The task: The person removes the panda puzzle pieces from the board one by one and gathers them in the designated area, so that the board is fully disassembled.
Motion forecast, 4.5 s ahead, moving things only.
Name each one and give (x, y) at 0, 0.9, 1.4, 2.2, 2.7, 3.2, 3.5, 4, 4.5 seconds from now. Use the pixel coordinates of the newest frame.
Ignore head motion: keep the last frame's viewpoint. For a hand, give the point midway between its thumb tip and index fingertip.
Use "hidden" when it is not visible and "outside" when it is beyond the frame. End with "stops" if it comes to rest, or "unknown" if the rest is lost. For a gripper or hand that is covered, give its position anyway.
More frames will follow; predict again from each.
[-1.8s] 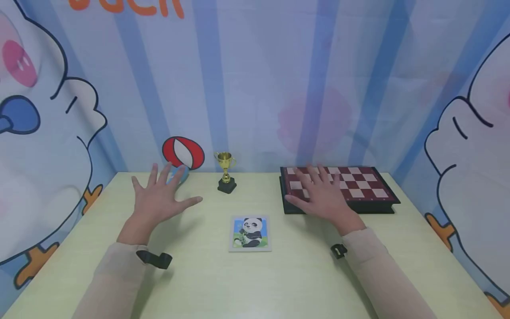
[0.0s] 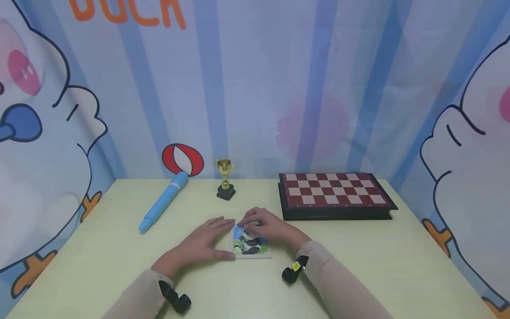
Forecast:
blue sky corner puzzle piece: (238, 231) (238, 231) (238, 231) (238, 231) (238, 231) (238, 231) (239, 230) (240, 227) (254, 224)

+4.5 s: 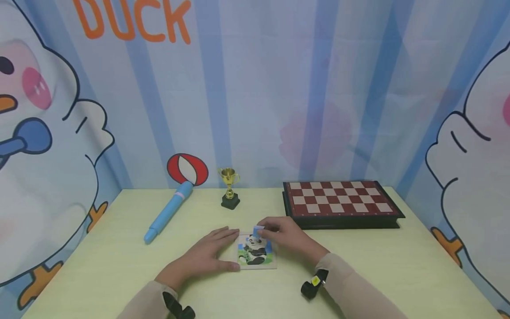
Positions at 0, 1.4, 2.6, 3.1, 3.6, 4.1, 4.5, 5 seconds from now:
blue sky corner puzzle piece: (258, 232) (289, 245) (289, 246) (290, 245) (289, 247) hidden hidden hidden
right hand: (256, 224) (285, 235) (286, 235) (284, 231) (278, 230) (253, 229) (248, 235) (248, 236)

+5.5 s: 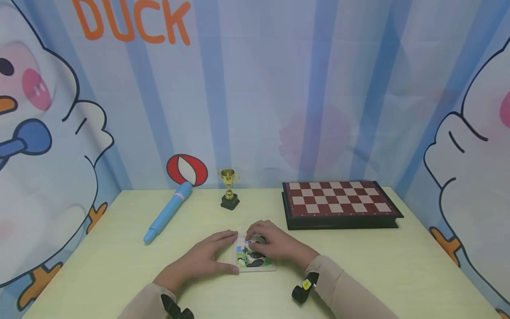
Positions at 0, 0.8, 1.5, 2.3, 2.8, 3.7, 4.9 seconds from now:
panda face puzzle piece: (251, 241) (251, 241) (252, 239) (253, 239) (253, 239) (254, 238) (267, 234)
right hand: (248, 236) (248, 236) (248, 234) (250, 233) (250, 235) (250, 234) (261, 230)

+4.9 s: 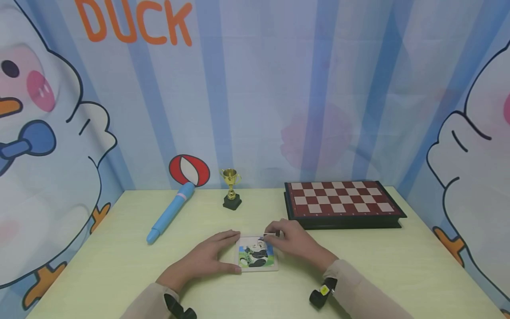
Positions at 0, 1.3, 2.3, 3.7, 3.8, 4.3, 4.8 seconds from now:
panda face puzzle piece: (269, 234) (309, 242) (307, 243) hidden hidden hidden hidden
right hand: (264, 230) (303, 234) (302, 235) (258, 233) stops

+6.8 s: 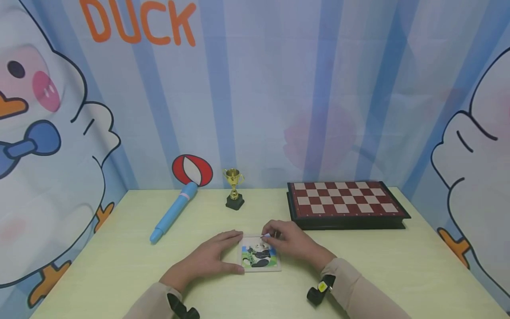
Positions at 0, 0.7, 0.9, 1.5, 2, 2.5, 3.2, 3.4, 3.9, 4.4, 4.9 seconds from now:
panda ear corner puzzle piece: (267, 236) (276, 234) (290, 234) (324, 240) (328, 242) stops
right hand: (262, 231) (270, 229) (283, 228) (314, 230) (319, 232) (320, 232) (321, 233) (321, 233) (318, 231) (295, 231) (249, 233)

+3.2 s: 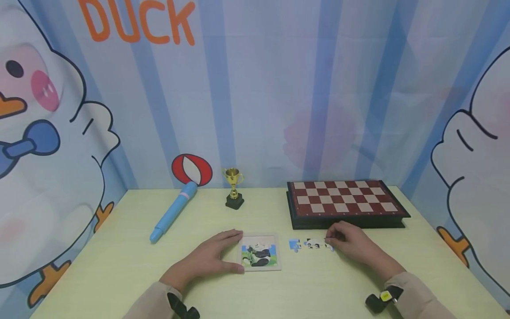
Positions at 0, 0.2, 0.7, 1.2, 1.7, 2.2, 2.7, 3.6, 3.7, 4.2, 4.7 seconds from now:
right hand: (321, 232) (320, 232) (318, 230) (295, 230) (248, 233) (245, 242) stops

